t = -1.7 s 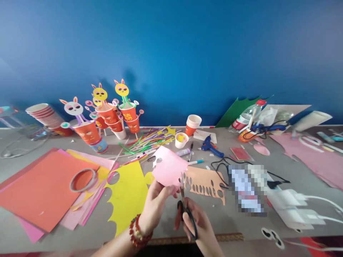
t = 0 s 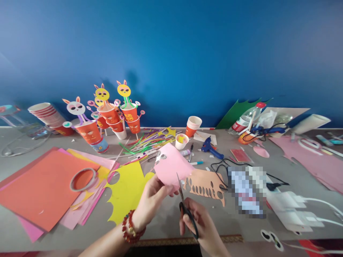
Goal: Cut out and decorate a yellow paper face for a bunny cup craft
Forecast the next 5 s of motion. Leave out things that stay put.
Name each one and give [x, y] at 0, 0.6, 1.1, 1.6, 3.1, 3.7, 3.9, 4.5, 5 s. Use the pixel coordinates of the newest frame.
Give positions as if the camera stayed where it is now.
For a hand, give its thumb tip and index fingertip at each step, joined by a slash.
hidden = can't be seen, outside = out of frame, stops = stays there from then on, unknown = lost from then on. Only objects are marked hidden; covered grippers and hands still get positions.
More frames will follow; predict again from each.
pink paper sheet with holes: [173, 166] [173, 167] [175, 171] [181, 176] [190, 184] [188, 186] [184, 186] [191, 183] [195, 184]
black-handled scissors: [184, 205] [183, 205] [183, 205] hidden [185, 207] [184, 212] [188, 215] [186, 208] [186, 205]
left hand: [174, 184]/[174, 183] [172, 182]/[173, 179] [170, 178]/[165, 183] [172, 176]/[169, 182] [175, 184]/[175, 193] [173, 181]/[174, 191] [173, 180]/[173, 188] [177, 187]/[176, 197] [177, 187]/[177, 196]

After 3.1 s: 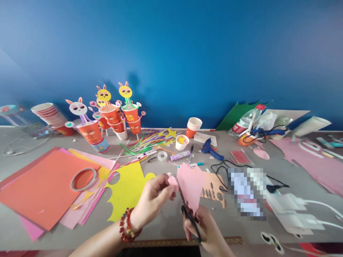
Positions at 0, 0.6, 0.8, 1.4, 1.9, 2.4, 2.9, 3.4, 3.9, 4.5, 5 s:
pink paper sheet with holes: [190, 184] [188, 186] [184, 186] [191, 183] [195, 185] [195, 184] [195, 186] [195, 188] [194, 190] [185, 189] [183, 190]
black-handled scissors: [185, 208] [183, 213] [187, 216] [186, 208] [186, 205] stops
right hand: [183, 218]/[188, 227] [190, 229]/[180, 229] [197, 229]/[181, 232] [187, 218]/[182, 216] [185, 218]/[183, 215] [185, 216]/[182, 213] [187, 217]/[188, 217] [188, 219]/[190, 217] [188, 218]/[191, 218] [188, 219]/[189, 219] [187, 219]/[188, 217]

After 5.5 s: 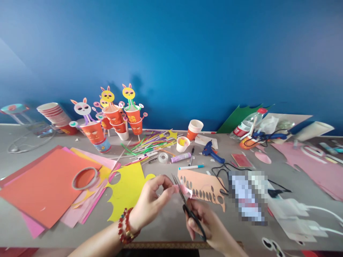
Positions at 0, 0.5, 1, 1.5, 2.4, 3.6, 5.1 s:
pink paper sheet with holes: [183, 193] [182, 195] [183, 190] [184, 195] [182, 199] [181, 200] [184, 199]
right hand: [188, 220]/[188, 220] [189, 221]/[188, 219] [189, 222]/[188, 218] [190, 221]/[189, 220] [186, 221]/[189, 220] [182, 221]/[191, 221] [181, 223]/[191, 222]

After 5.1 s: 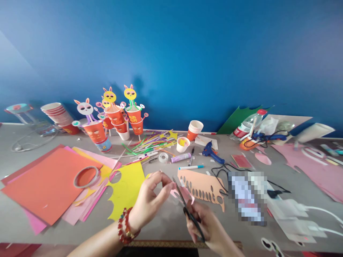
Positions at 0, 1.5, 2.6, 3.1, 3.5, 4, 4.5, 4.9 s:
pink paper sheet with holes: [183, 197] [181, 195] [182, 194] [177, 192] [177, 191] [173, 188] [176, 194] [176, 194]
black-handled scissors: [186, 208] [186, 207] [187, 206] [194, 192] [191, 187] [175, 195] [184, 185] [188, 180]
small pink paper circle: hidden hidden hidden [173, 185] [172, 187] [153, 185] [149, 185] [156, 185]
left hand: [172, 183]/[171, 191] [172, 183]/[171, 190] [172, 182]/[172, 188] [173, 178]/[172, 187] [174, 183]/[172, 189] [151, 179]/[150, 188] [149, 181]/[147, 189] [157, 182]/[154, 187]
right hand: [181, 221]/[190, 220] [179, 218]/[188, 218] [179, 216]/[190, 218] [185, 196]/[188, 195] [183, 188]/[187, 181] [178, 204]/[179, 191] [191, 192]/[187, 181] [195, 187]/[190, 175]

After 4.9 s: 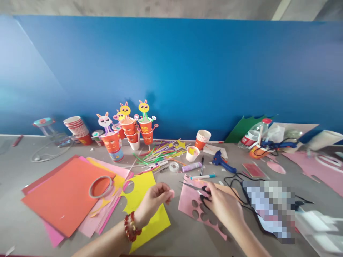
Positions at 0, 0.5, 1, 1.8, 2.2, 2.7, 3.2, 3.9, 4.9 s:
small pink paper circle: [172, 193] [171, 192] [170, 194] [171, 194] [167, 197] [170, 195] [171, 194] [167, 180] [154, 146]
glue stick: [193, 166] [193, 166] [193, 166] [193, 166] [193, 166] [193, 166] [193, 166] [189, 166] [183, 184]
left hand: [173, 190]/[170, 196] [172, 190]/[170, 195] [172, 192]/[170, 197] [172, 192]/[168, 197] [168, 191]/[166, 199] [170, 189]/[168, 191] [173, 190]/[168, 196] [170, 174]/[165, 182] [161, 144]/[159, 150]
right hand: [209, 198]/[203, 185] [208, 199]/[199, 186] [171, 192]/[174, 196] [172, 191]/[175, 197] [174, 188]/[176, 194] [175, 185]/[177, 191] [180, 186]/[180, 190] [192, 167]/[190, 168] [181, 184]/[181, 178]

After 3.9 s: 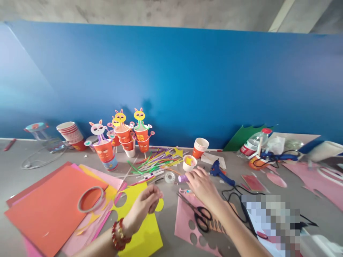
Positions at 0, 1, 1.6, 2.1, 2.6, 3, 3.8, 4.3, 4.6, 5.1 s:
small pink paper circle: [160, 196] [149, 156] [160, 174] [171, 192] [169, 190] [174, 198] stops
glue stick: [185, 178] [177, 199] [180, 195] [188, 180] [186, 196] [181, 204] stops
purple glue stick cap: [180, 178] hidden [171, 197] [192, 181] [190, 178] stops
left hand: [163, 190]/[159, 198] [157, 155]/[154, 160] [174, 183]/[170, 189] [172, 190]/[167, 196] [166, 191]/[167, 194] [168, 203]/[175, 198] [168, 211]/[180, 196] [166, 213]/[178, 198] stops
right hand: [189, 179]/[187, 180] [175, 200]/[176, 193] [172, 200]/[176, 192] [195, 183]/[189, 180] [181, 199]/[182, 199] [174, 209]/[176, 212] stops

